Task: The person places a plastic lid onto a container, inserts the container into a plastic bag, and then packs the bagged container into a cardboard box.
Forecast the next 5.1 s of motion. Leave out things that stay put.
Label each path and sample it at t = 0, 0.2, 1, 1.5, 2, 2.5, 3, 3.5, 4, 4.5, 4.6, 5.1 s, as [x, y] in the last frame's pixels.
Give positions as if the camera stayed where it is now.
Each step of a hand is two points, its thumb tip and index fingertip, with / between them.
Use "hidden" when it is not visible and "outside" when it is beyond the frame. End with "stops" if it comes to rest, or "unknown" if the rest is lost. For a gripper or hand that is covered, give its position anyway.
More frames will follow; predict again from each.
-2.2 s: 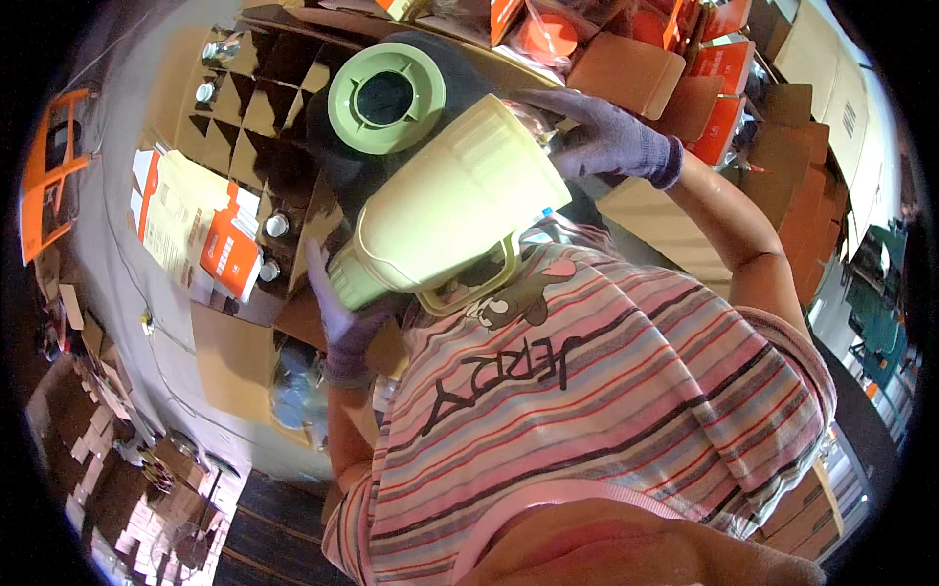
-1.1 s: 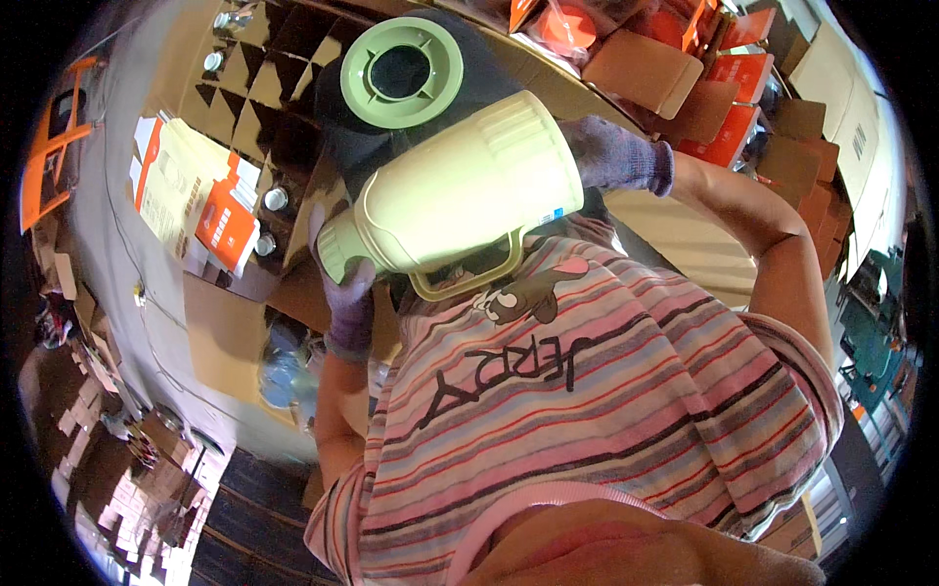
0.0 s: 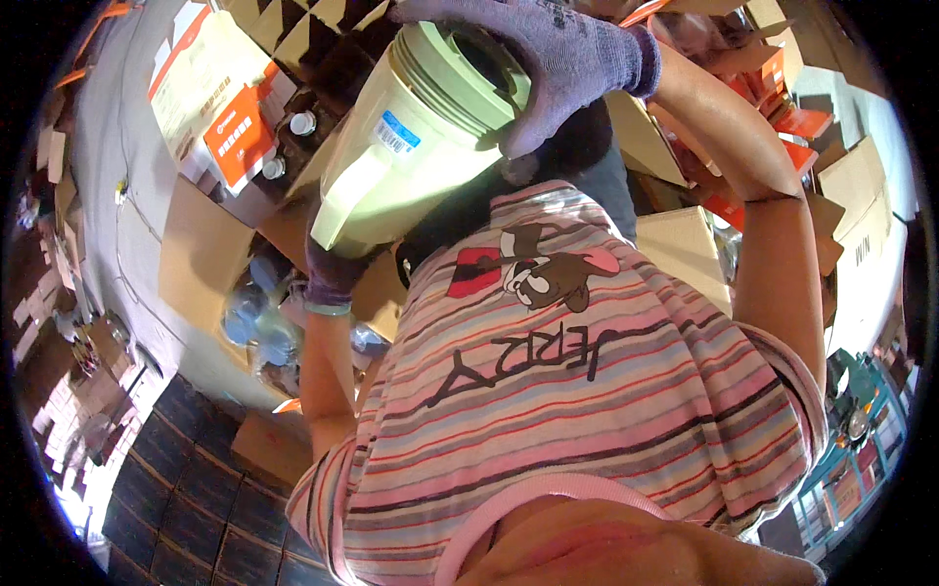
pale green thermos jug: [403, 154] [403, 158] [439, 135] [440, 147] [466, 129] [456, 137] [457, 123] [444, 147] [435, 120] [448, 111] [457, 109] [469, 110]
green round screw lid: [469, 70] [463, 79] [559, 94] [578, 121] [623, 113] [610, 113] [600, 87] [608, 110] [596, 86] [613, 80] [618, 79] [622, 89]
left hand: [390, 245]/[349, 192] [388, 245]/[351, 192] [325, 214]/[315, 191] [313, 221]/[279, 193] [269, 217]/[262, 169] [216, 236]/[225, 179] [210, 257]/[219, 168] [210, 237]/[178, 167] [263, 210]/[207, 175] [241, 219]/[192, 153] [243, 228]/[202, 160] [210, 254]/[197, 142]
right hand: [524, 155]/[407, 0] [524, 166]/[397, 22] [528, 42]/outside [552, 117]/[548, 20] [617, 185]/outside [621, 156]/outside [562, 65]/outside [602, 64]/[554, 13] [578, 31]/outside [574, 49]/outside [605, 65]/outside [606, 46]/outside

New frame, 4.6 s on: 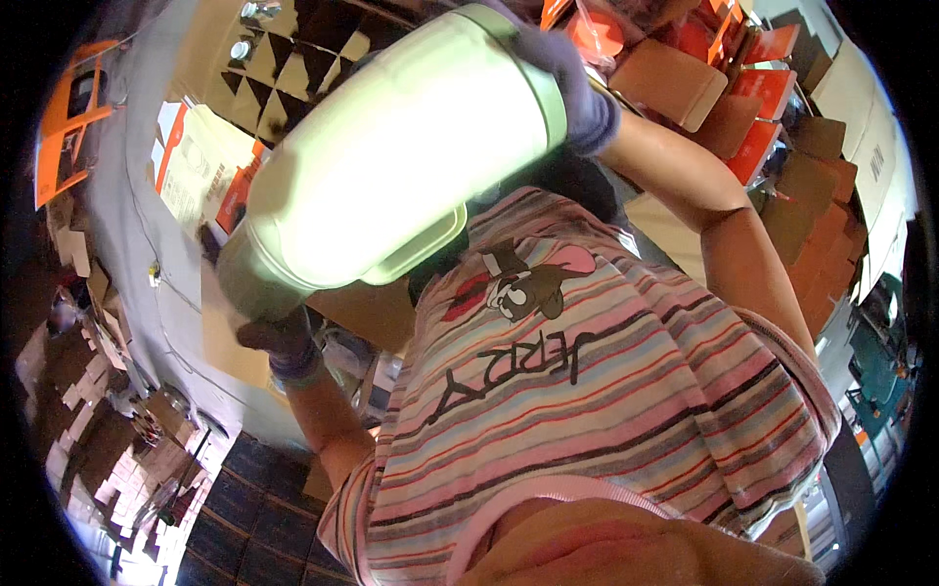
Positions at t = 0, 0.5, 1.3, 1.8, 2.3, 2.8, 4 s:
pale green thermos jug: [389, 158] [393, 158] [346, 165] [330, 181] [319, 159] [328, 139] [348, 133]
green round screw lid: [531, 76] [539, 85] [408, 96] [375, 102] [361, 51] [420, 30] hidden
clear plastic bag: [488, 190] [488, 190] [488, 190] [488, 190] [488, 190] [465, 136] [349, 181]
left hand: [247, 296]/[209, 246] [223, 321]/[198, 235] [265, 254]/[261, 229] [306, 273]/[249, 280] [291, 259]/[254, 261] [312, 238]/[249, 241] [282, 235]/[292, 191]
right hand: [501, 71]/[448, 2] [504, 51]/outside [456, 109]/[419, 87] [399, 77]/[374, 41] [471, 99]/[471, 87] [490, 77]/[485, 81] [442, 248]/[416, 254]

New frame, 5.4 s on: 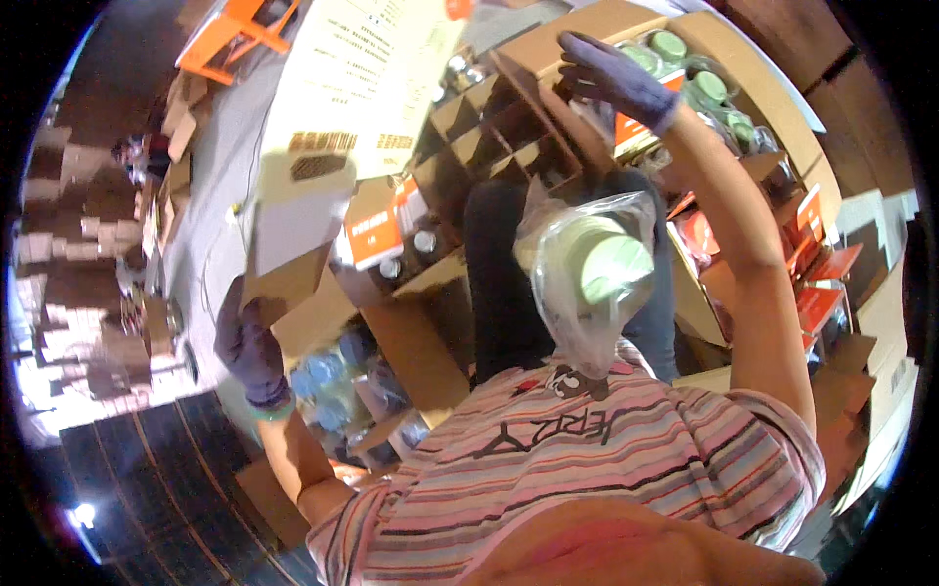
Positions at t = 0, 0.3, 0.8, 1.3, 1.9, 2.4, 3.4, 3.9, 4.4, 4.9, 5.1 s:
white and orange product box: [352, 103] [457, 38] [510, 83] [451, 78] [446, 119] [435, 134] [421, 153] [420, 153] [366, 148] [367, 107] [370, 130]
left hand: [251, 306]/[240, 276] [266, 195]/[252, 174] [389, 16]/[316, 16] [369, 120]/[321, 75] [466, 150]/[409, 124] [412, 112]/[388, 105] [371, 141]/[372, 121] [392, 156]/[380, 120] [296, 203]/[244, 155] [301, 160]/[293, 119] [341, 137]/[309, 122]
right hand: [583, 46]/[567, 39] outside [594, 118]/[564, 43] [472, 54]/outside [497, 158]/[475, 137] [459, 112]/[476, 45] [430, 128]/[399, 108] [415, 127]/[389, 83] outside/[403, 20] [446, 35]/[441, 2] [420, 103]/[408, 56]

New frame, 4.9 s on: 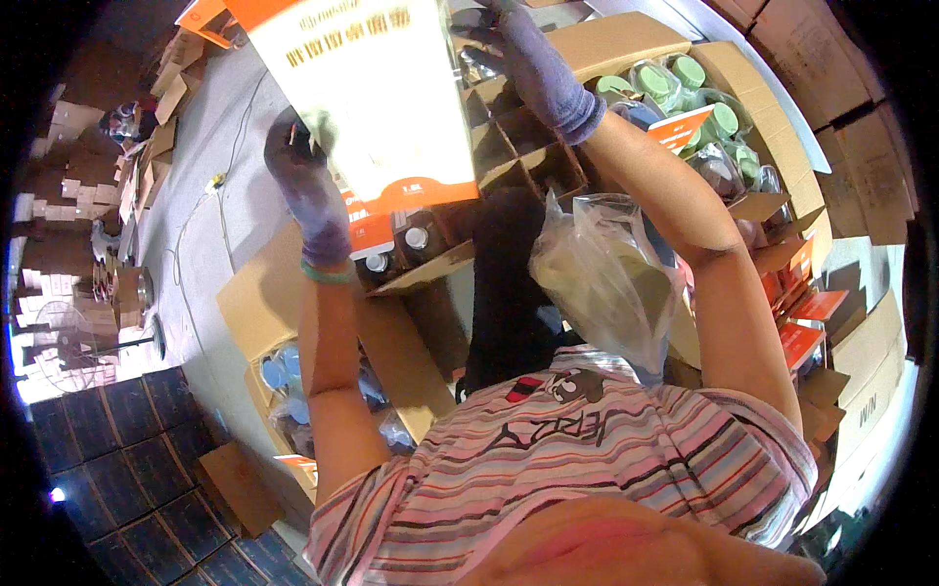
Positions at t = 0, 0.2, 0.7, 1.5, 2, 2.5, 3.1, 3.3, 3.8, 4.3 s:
pale green thermos jug: [606, 278] [606, 278] [606, 278] [606, 278] [607, 291] [600, 257] [600, 229] [608, 244] [621, 293] [421, 137]
clear plastic bag: [606, 275] [606, 275] [606, 275] [606, 275] [600, 298] [581, 271] [596, 234] [605, 249] [618, 293] [423, 146]
white and orange product box: [379, 103] [374, 127] [453, 124] [457, 142] [460, 154] [459, 156] [465, 158] [463, 147] [443, 162] [470, 185]
left hand: [296, 155]/[289, 105] [337, 128]/[303, 109] [323, 131]/[343, 115] [453, 152]/[454, 108] [454, 182]/[462, 130] [455, 178]/[465, 125] [459, 183]/[474, 130] [461, 186]/[479, 140] [445, 204]/[475, 166] [447, 209]/[465, 182]
right hand: [479, 32]/outside [436, 103]/[427, 49] [486, 83]/[462, 62] [655, 282]/[643, 262] [565, 372]/[560, 342] [532, 305]/[523, 288] [648, 155]/[632, 132] [551, 201]/[526, 199] [604, 229]/[581, 222] [422, 17]/[415, 9]

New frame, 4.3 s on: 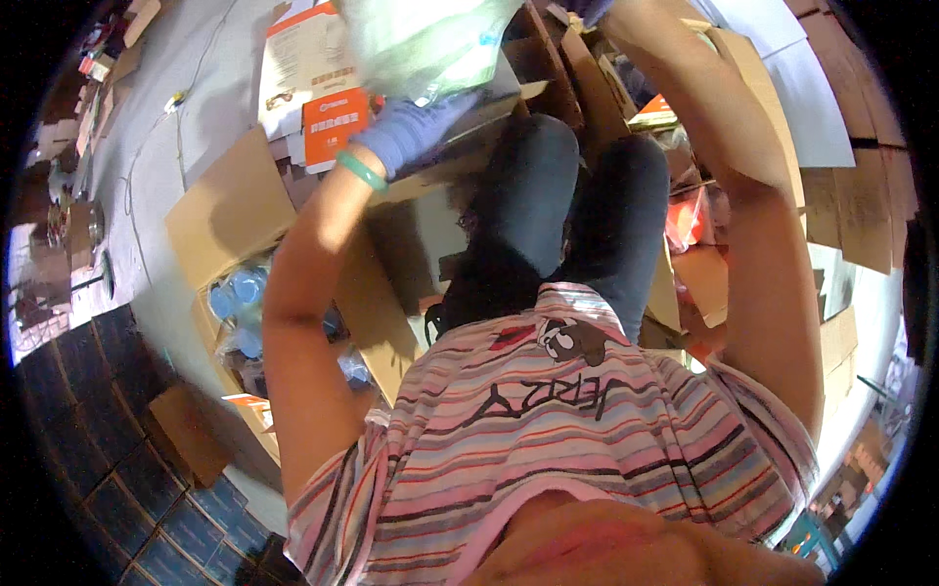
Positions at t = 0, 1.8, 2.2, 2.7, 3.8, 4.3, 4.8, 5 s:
pale green thermos jug: [428, 37] hidden [235, 430] [268, 362] [272, 339] stops
clear plastic bag: [428, 47] hidden [234, 433] [267, 364] [271, 335] stops
white and orange product box: [462, 103] [229, 351] [248, 393] [276, 360] [273, 345] stops
white thermos jug with blue cap: [225, 299] [225, 299] [225, 299] [225, 299] [240, 359] [234, 295] [487, 244] [516, 248]
clear plastic bag: hidden hidden hidden hidden [248, 365] [233, 289] [438, 248] [481, 261]
left hand: [435, 123]/[459, 97] [141, 305]/[122, 308] [253, 362]/[236, 372] [272, 330]/[265, 325] [224, 369]/[215, 368] [154, 335]/[156, 296] [275, 173]/[330, 78] [423, 175]/[429, 77]
right hand: outside [469, 136]/[452, 97] [466, 147]/[446, 112] [478, 144]/[464, 106] [449, 151]/[439, 113] [433, 226]/[420, 155] [570, 288]/[605, 198] [571, 245]/[571, 135]

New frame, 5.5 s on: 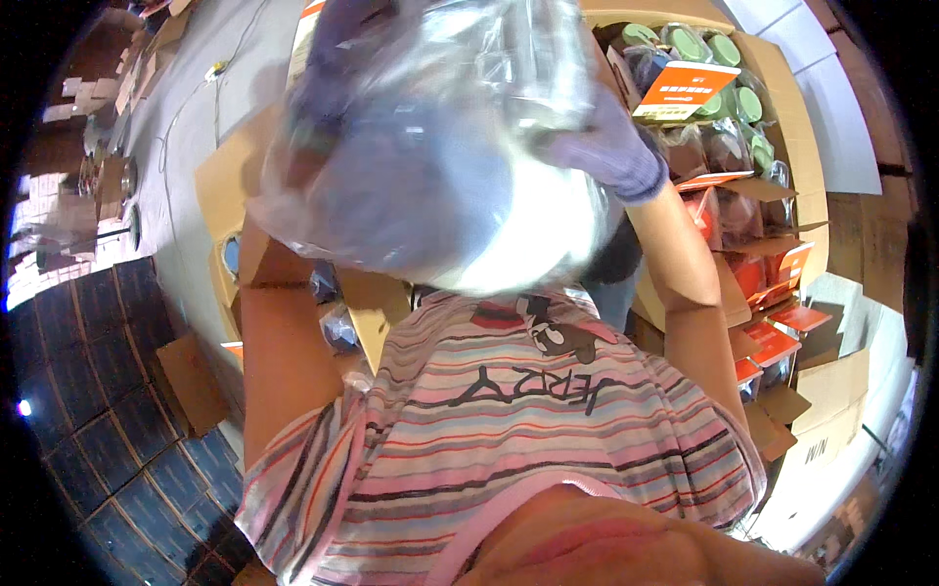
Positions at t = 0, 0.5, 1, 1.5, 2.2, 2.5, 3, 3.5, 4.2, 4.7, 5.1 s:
white thermos jug with blue cap: [455, 183] [538, 127] [515, 136] [504, 138] [517, 160] [524, 164] [502, 165] [478, 180] [576, 269] stops
clear plastic bag: [440, 154] [534, 193] [562, 150] [530, 147] [543, 246] [543, 246] [543, 246] [543, 246] [543, 246] hidden hidden
blue round screw lid: hidden hidden hidden hidden [642, 162] [626, 168] [610, 168] [634, 230] [651, 125] [609, 96] [558, 120]
left hand: [427, 169]/[410, 62] [513, 224]/[508, 143] [421, 149]/[411, 68] [414, 182]/[392, 83] [371, 201]/[336, 131] [438, 178]/[427, 105] [415, 123]/[406, 99] [439, 125]/[428, 99] [553, 199]/[601, 138] [552, 153]/[579, 158] [507, 16]/[499, 7]
right hand: [528, 159]/[509, 113] [564, 194]/[595, 129] [580, 189]/[599, 169] [603, 175]/[610, 141] [623, 177]/[632, 101] [590, 229]/[633, 125] [577, 215]/[626, 106] [585, 308]/[638, 162] [701, 126]/[654, 49] [632, 72]/[603, 38] [549, 157]/[544, 84]

